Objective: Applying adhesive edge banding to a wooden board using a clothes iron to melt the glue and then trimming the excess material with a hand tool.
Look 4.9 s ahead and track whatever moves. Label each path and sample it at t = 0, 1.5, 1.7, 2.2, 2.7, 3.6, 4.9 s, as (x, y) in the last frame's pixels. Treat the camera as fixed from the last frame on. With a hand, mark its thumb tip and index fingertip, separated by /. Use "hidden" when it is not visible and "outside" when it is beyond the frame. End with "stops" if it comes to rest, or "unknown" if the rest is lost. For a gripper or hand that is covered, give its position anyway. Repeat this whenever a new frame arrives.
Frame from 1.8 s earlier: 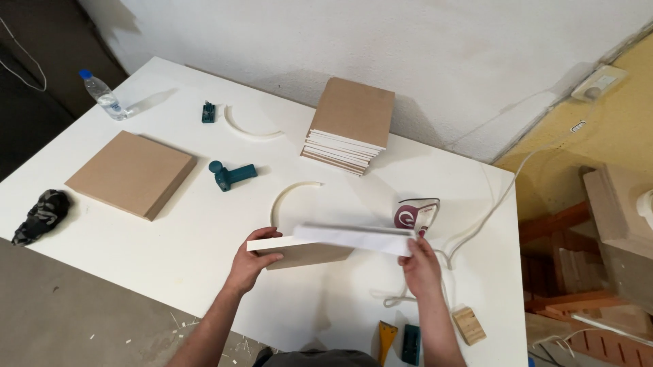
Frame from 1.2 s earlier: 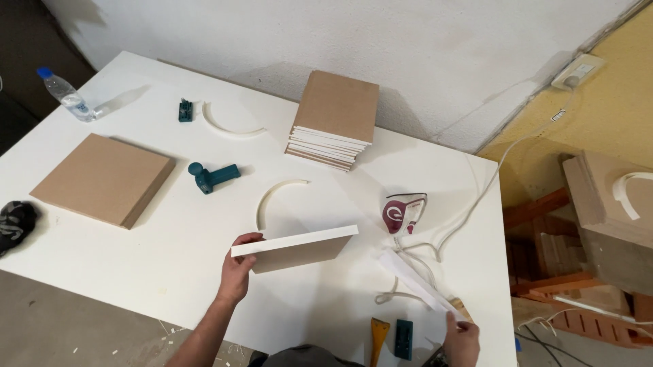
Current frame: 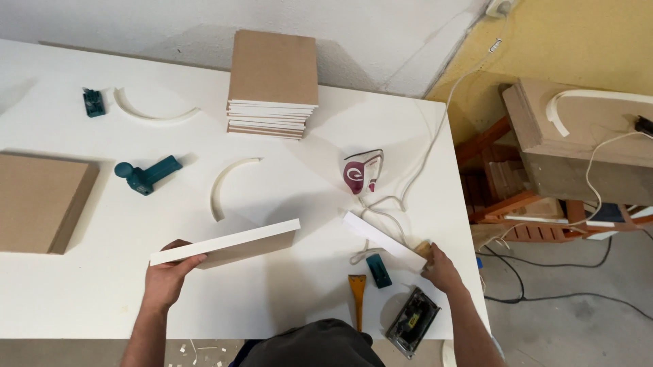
white-edged MDF board: (233, 247) (229, 250) (250, 243) (230, 250) (240, 246) stops
folded white paper strip: (384, 241) hidden hidden hidden (369, 261) stops
small wooden block: (422, 254) (176, 261) (131, 270) (198, 257) (311, 227) (149, 273) (276, 236)
left hand: (205, 256)/(198, 257) (221, 262)/(212, 258) (228, 256)/(220, 246) (218, 258)/(210, 250) (214, 257)/(204, 252) (221, 260)/(212, 255) (214, 257)/(205, 253)
right hand: (424, 271)/(434, 244) (207, 271)/(204, 234) (168, 280)/(168, 238) (230, 263)/(223, 227) (322, 240)/(315, 207) (193, 273)/(189, 238) (294, 245)/(287, 213)

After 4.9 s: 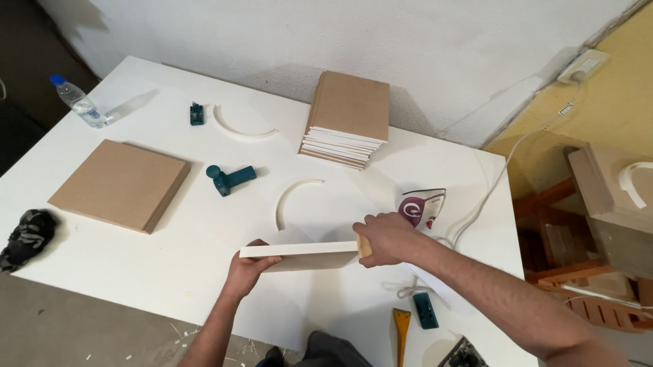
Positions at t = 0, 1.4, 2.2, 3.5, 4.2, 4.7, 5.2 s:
small wooden block: (363, 245) (384, 252) (238, 252) (474, 293) stops
teal end cutter with lever: (229, 178) (229, 178) (229, 178) (229, 178) (223, 172) (221, 197) (327, 194)
left hand: (283, 259)/(275, 255) (282, 260)/(273, 255) (271, 260)/(265, 240) (273, 261)/(266, 257) (217, 182)/(213, 176) (222, 210)/(213, 208) (320, 210)/(311, 204)
right hand: (363, 259)/(357, 231) (378, 269)/(382, 238) (231, 276)/(237, 235) (354, 269)/(360, 243) (342, 255)/(343, 252) stops

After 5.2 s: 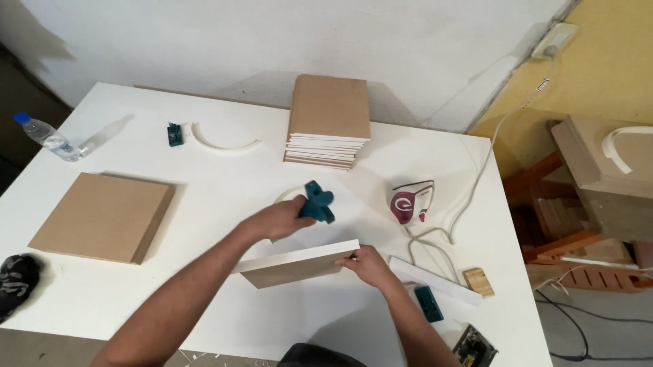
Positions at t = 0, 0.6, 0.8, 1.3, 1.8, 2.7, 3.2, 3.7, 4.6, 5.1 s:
teal end cutter with lever: (316, 203) (360, 233) (359, 241) (355, 247) (358, 249) (325, 227) (331, 232) (333, 230) (331, 230) (329, 224)
left hand: (311, 219)/(301, 214) (356, 248)/(340, 238) (353, 257)/(340, 241) (340, 256)/(332, 247) (337, 255)/(334, 247) (332, 228)/(323, 202) (323, 235)/(324, 202) (321, 237)/(324, 203) (324, 235)/(324, 202) (338, 230)/(329, 208)
right hand: (341, 264)/(341, 256) (337, 264)/(341, 264) (337, 259)/(341, 259) (340, 260)/(342, 259) (363, 251)/(357, 257) (354, 258)/(350, 246) (360, 253)/(337, 232) (357, 255)/(337, 233) (358, 241)/(342, 232) (343, 287)/(344, 285)

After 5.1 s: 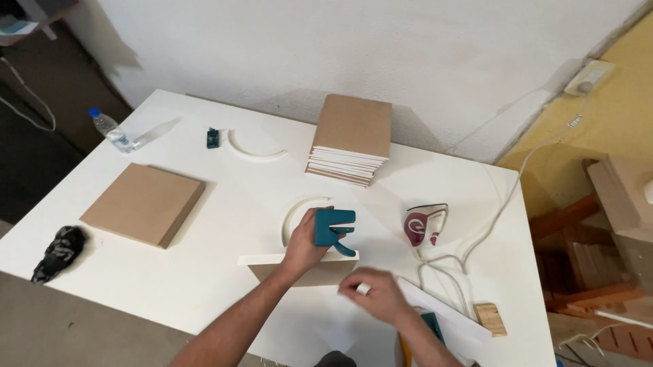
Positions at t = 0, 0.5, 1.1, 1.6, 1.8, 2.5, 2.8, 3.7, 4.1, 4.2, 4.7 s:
teal end cutter with lever: (334, 227) (330, 224) (389, 204) (292, 279) (264, 274) (257, 258) (259, 251) (252, 254) (141, 313) (117, 337) outside
left hand: (342, 235)/(336, 213) (341, 233)/(332, 218) (353, 272)/(351, 224) (252, 266)/(262, 240) (253, 265)/(252, 258) (258, 268)/(256, 261) (258, 269)/(254, 264) (252, 252)/(241, 252) (119, 321)/(139, 315) (94, 350)/(118, 339) outside
right hand: (338, 288)/(340, 286) (341, 263)/(346, 259) (369, 218)/(382, 213) (306, 293)/(304, 276) (271, 290)/(264, 268) (264, 274)/(265, 255) (269, 270)/(275, 251) (259, 275)/(270, 261) (256, 261)/(277, 254) (254, 262)/(277, 256) (307, 265)/(300, 266)

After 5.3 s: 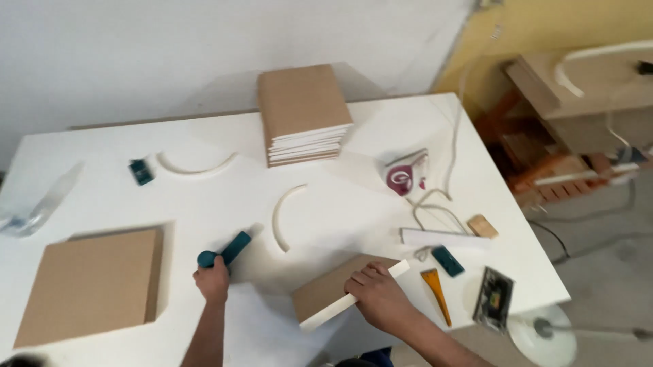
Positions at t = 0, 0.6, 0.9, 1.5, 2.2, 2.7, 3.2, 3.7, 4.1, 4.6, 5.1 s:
white-edged MDF board: (345, 291) (369, 328) (364, 323) stops
teal end cutter with lever: (227, 253) (249, 244) stops
teal rectangular edge trimmer: (447, 261) (447, 261) (447, 261) (447, 261) outside outside outside (427, 361) outside outside outside
left hand: (217, 262)/(213, 268) (358, 286)/(358, 265) (385, 311)/(393, 290) (392, 319)/(396, 289) (390, 329)/(398, 294) (389, 331)/(396, 295) (389, 330)/(397, 295) (388, 329)/(396, 294) (388, 330)/(398, 296) (396, 340)/(406, 309) (394, 343)/(406, 313)
right hand: (369, 298)/(354, 297) outside/(381, 359) outside/(376, 358) (448, 289)/(457, 278) outside outside outside (440, 357)/(444, 357) outside outside outside

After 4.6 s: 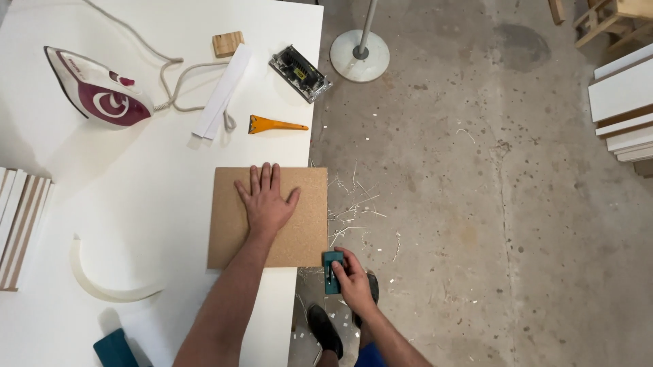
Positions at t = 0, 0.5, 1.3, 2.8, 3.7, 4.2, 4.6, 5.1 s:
teal rectangular edge trimmer: (333, 272) (332, 254) (363, 157) (253, 143) stops
black hand sander: (300, 73) (300, 73) (300, 73) (326, 112) (330, 265) (324, 249) (325, 260) (328, 241)
right hand: (336, 260)/(336, 248) (332, 244)/(333, 233) (364, 148)/(374, 145) (330, 102)/(338, 97) (333, 247)/(336, 249) (328, 231)/(335, 233) (330, 244)/(334, 241) (336, 225)/(337, 223)

